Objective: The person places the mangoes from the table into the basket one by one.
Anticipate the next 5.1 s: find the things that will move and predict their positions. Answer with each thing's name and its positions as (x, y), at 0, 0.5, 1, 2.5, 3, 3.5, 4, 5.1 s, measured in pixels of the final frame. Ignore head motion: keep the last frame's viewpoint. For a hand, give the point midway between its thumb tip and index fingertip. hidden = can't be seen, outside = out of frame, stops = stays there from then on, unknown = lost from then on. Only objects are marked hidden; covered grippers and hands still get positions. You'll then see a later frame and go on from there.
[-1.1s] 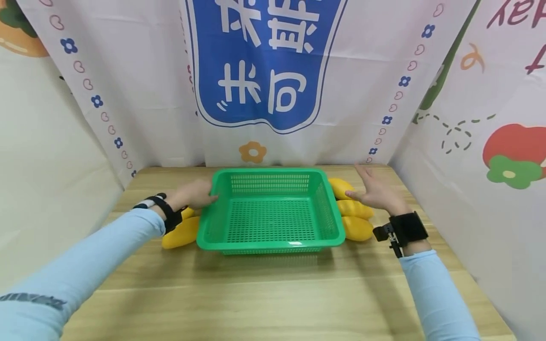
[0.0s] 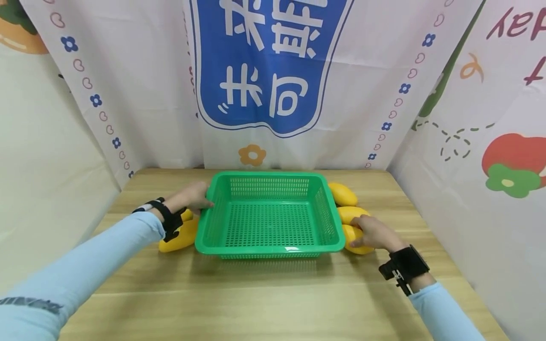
yellow mango: (357, 240) (358, 239) (369, 218) (306, 225) (305, 233) (303, 239) stops
right hand: (341, 236) (343, 236) (357, 214) (294, 223) (291, 229) (288, 237) (288, 235) (339, 195)

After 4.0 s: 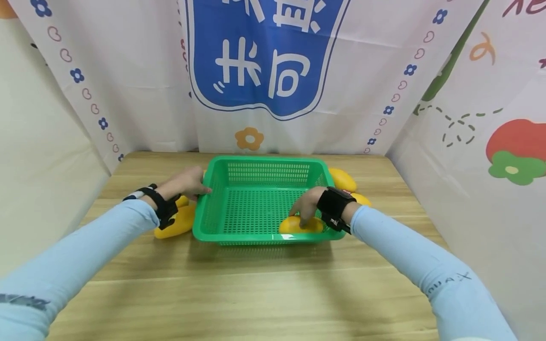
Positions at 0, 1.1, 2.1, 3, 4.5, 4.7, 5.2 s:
yellow mango: (357, 202) (357, 202) (355, 207) (359, 198) (312, 179) (306, 183) (302, 193)
right hand: (287, 221) (339, 180) (341, 200) (346, 192) (300, 175) (293, 179) (287, 189)

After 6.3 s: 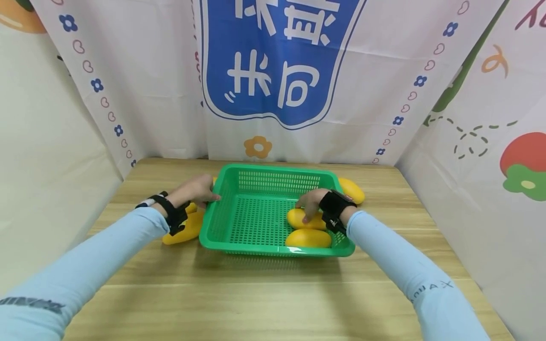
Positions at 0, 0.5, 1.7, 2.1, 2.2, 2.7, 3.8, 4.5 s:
yellow mango: (351, 190) (351, 190) (351, 190) (353, 189) (354, 190) (354, 196) (336, 164) (311, 179)
right hand: (291, 215) (298, 199) (340, 180) (340, 186) (339, 187) (336, 191) (325, 161) (301, 177)

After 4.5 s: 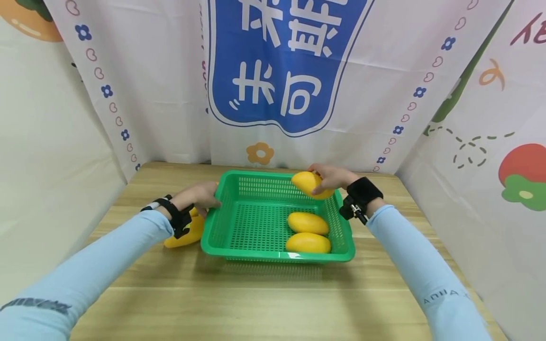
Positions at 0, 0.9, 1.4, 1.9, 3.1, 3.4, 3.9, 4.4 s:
yellow mango: (312, 186) (305, 205) stops
left hand: (212, 205) (212, 204) (212, 205) (213, 204) (188, 222) (191, 228) (189, 230) (184, 230)
right hand: (302, 183) (293, 203) (294, 201) (299, 194) (328, 200) stops

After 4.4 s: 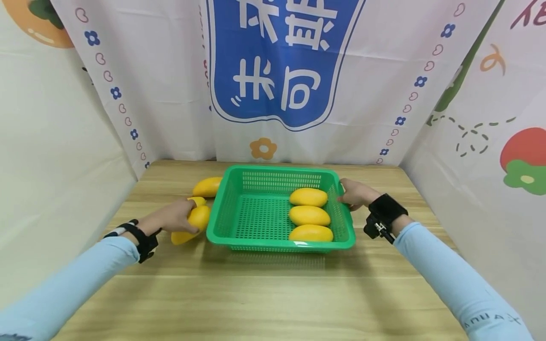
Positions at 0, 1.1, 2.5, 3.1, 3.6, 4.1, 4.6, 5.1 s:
yellow mango: (191, 224) (199, 203) (254, 216) (250, 231) stops
left hand: (191, 222) (201, 188) (260, 215) (253, 236) (255, 228) (240, 191) (197, 177) (184, 204)

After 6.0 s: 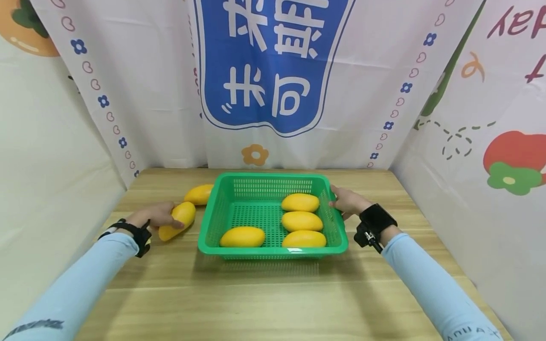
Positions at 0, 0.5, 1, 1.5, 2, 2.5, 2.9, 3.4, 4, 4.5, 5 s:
yellow mango: (177, 221) (170, 210) (183, 196) (204, 185) (230, 194) (245, 206) (247, 213) (246, 220) stops
left hand: (173, 220) (166, 208) (180, 197) (200, 186) (227, 192) (242, 205) (244, 212) (242, 218) (243, 215) (231, 183) (199, 160)

